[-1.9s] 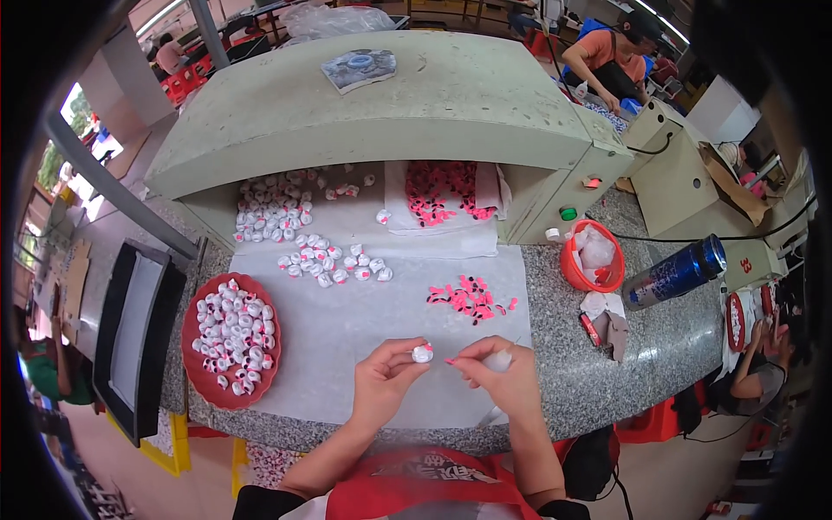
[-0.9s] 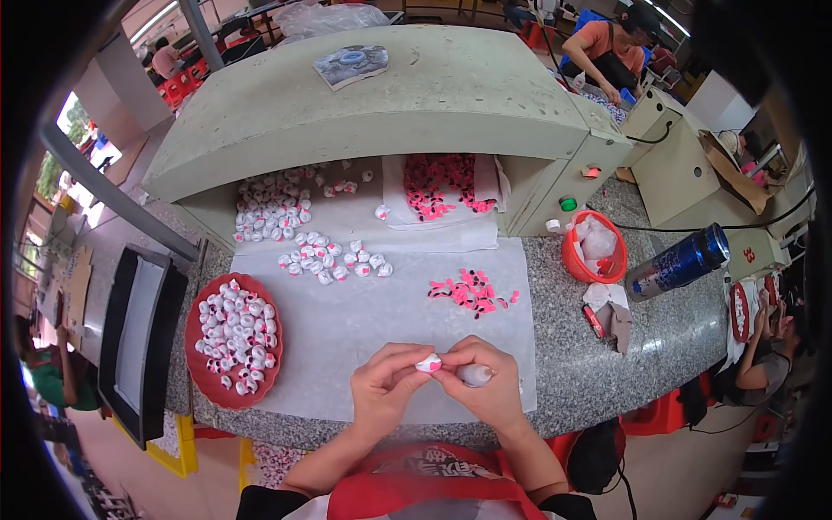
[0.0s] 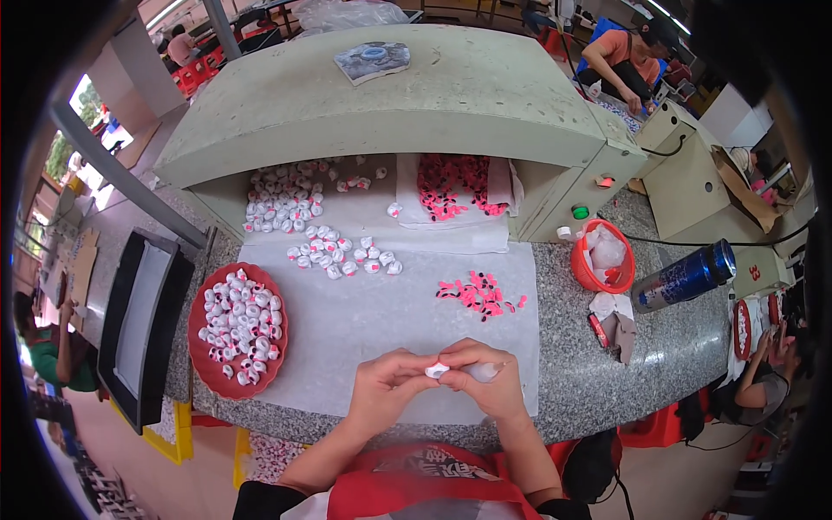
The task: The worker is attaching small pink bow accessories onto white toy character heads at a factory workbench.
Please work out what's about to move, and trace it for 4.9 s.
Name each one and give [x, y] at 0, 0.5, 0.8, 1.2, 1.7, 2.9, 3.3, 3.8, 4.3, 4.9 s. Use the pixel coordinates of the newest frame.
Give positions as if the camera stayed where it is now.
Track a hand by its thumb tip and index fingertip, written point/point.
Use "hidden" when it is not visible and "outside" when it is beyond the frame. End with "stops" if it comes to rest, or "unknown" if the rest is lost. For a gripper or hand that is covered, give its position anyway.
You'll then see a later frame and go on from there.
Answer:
small glue bottle: [482, 370] [471, 379] [474, 384] [477, 386] [473, 386] [468, 373] [493, 365] [486, 400] stops
left hand: [431, 380]/[432, 352] [423, 384]/[423, 363] [424, 387]/[423, 367] [427, 390]/[427, 368] [422, 381]/[425, 357] [378, 275]/[377, 267] [417, 347]/[417, 315] [424, 354]/[420, 326] [422, 353]/[416, 327] [415, 355]/[412, 330]
right hand: [443, 378]/[444, 363] [432, 381]/[434, 370] [434, 383]/[441, 370] [435, 387]/[441, 373] [435, 381]/[439, 365] [445, 374]/[455, 351] [476, 374]/[487, 348] [466, 393]/[479, 372] [460, 395]/[470, 374] [464, 399]/[471, 379]

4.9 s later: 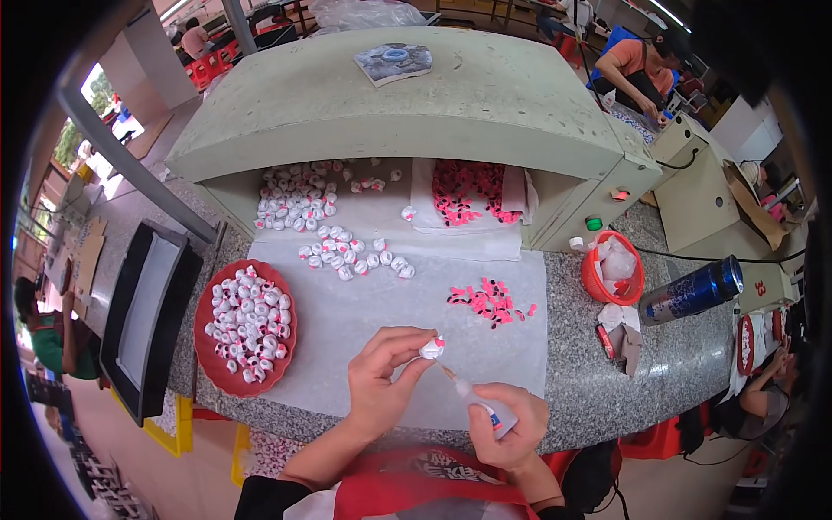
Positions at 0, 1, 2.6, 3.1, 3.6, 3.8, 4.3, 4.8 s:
small glue bottle: [494, 412] [500, 413] [482, 372] [480, 376] [481, 385] [481, 380] [486, 382] [434, 366]
white toy head: [432, 347] [430, 351] [430, 356] [431, 363] [435, 369] [431, 363] [438, 380] [383, 354]
left hand: [427, 360]/[426, 335] [426, 369]/[421, 339] [426, 368]/[428, 343] [428, 377]/[433, 351] [429, 378]/[435, 360] [427, 373]/[431, 353] [432, 389]/[432, 367] [378, 361]/[375, 345]
right hand: [475, 406]/[483, 387] [482, 408]/[488, 391] [450, 371]/[453, 366] [443, 372]/[448, 361] [445, 378]/[449, 365] [445, 375]/[448, 360] [444, 390]/[449, 370] [398, 369]/[404, 360]

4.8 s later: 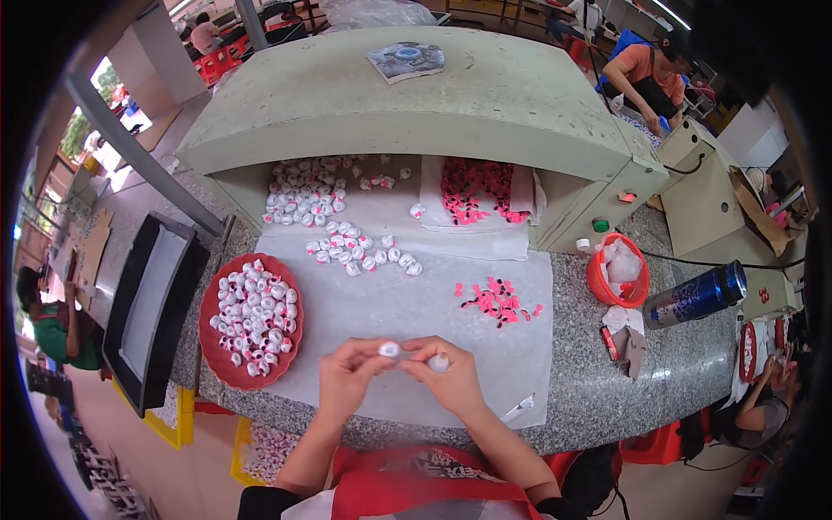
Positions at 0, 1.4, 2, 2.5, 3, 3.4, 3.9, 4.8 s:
small glue bottle: [439, 363] [495, 404] [492, 407] [498, 405] [491, 363] [486, 336] [480, 297] [475, 372]
white toy head: [415, 269] [429, 346] [428, 347] [428, 347] [418, 343] [410, 341] [403, 341] [431, 351]
left hand: [384, 357]/[381, 341] [427, 362]/[419, 331] stops
right hand: [404, 365]/[410, 356] [477, 396]/[484, 380] stops

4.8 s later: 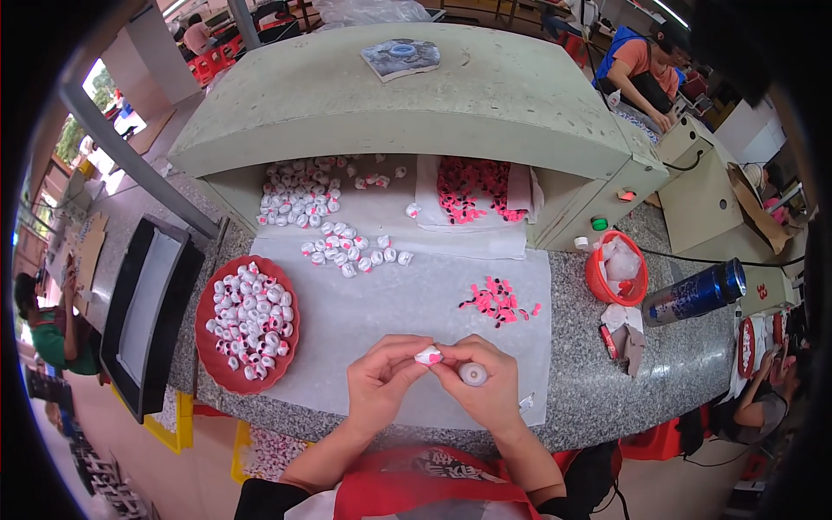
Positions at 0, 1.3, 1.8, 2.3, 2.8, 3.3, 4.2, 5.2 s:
small glue bottle: [473, 374] [433, 356] [467, 360] [503, 382] [489, 400] [484, 407] [495, 404] [469, 300]
white toy head: [428, 355] [349, 335] hidden hidden hidden hidden hidden hidden
white toy head: [348, 269] [348, 269] [347, 272] [411, 336] [421, 341] [421, 344] hidden [399, 351]
left hand: [422, 368]/[425, 345] [348, 346]/[342, 331] [357, 279]/[349, 266] [408, 344]/[414, 313] [424, 358]/[418, 325] [423, 360]/[421, 328] unknown
right hand: [438, 363]/[441, 351] [405, 359]/[407, 349] [444, 363]/[455, 340] [484, 384]/[498, 357] [468, 395]/[480, 374] [464, 399]/[473, 380] [477, 397]/[485, 380] [471, 302]/[475, 298]

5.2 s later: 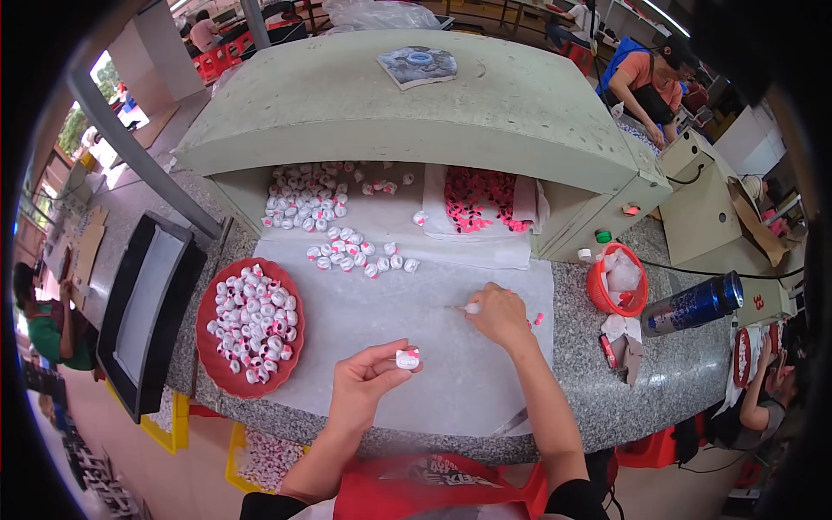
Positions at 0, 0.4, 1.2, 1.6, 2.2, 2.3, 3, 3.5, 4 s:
small glue bottle: [472, 308] [506, 354] [480, 395] [482, 397] [495, 385] [497, 382] [489, 386] [493, 384] [491, 378]
white toy head: [407, 359] [418, 359] [436, 365] [437, 368] [441, 376] [441, 374] [442, 374] [448, 375] [439, 368]
small pink bow piece: hidden [467, 350] [437, 377] [438, 379] [445, 388] [447, 386] [446, 377] [452, 378] [443, 370]
left hand: [406, 372]/[404, 342] [421, 372]/[418, 342] [431, 377]/[435, 351] [430, 378]/[437, 354] [433, 387]/[442, 358] [434, 389]/[445, 360] [433, 386]/[442, 360] [432, 388]/[448, 362] [431, 381]/[437, 349]
right hand: [474, 310]/[478, 306] [468, 357]/[467, 352] [446, 381]/[453, 371] [444, 384]/[452, 374] [460, 393]/[466, 384] [462, 389]/[467, 380] [455, 382]/[460, 370] [455, 384]/[463, 375] [452, 379]/[458, 366]

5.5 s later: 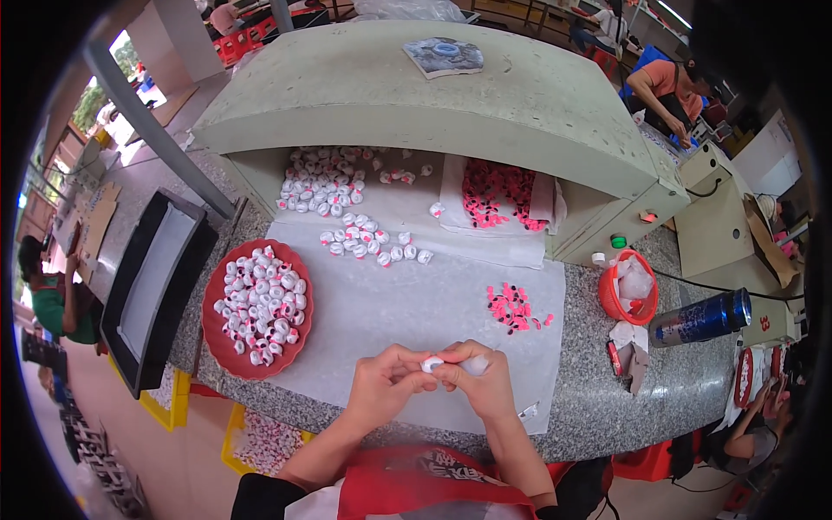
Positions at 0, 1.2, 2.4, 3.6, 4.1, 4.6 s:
small glue bottle: [474, 365] [530, 391] [510, 410] [510, 402] [497, 293] [505, 365]
white toy head: hidden [444, 339] [444, 350] [439, 351] [428, 351] [449, 350]
left hand: [428, 373]/[424, 357] [446, 352]/[446, 322] [445, 365]/[446, 335] [437, 367]/[437, 335] [427, 365]/[427, 337] [447, 365]/[448, 335]
right hand: [436, 367]/[441, 357] [506, 389]/[523, 366] [493, 404]/[500, 388] [502, 393]/[506, 372] [487, 302]/[505, 292] [467, 365]/[471, 358]

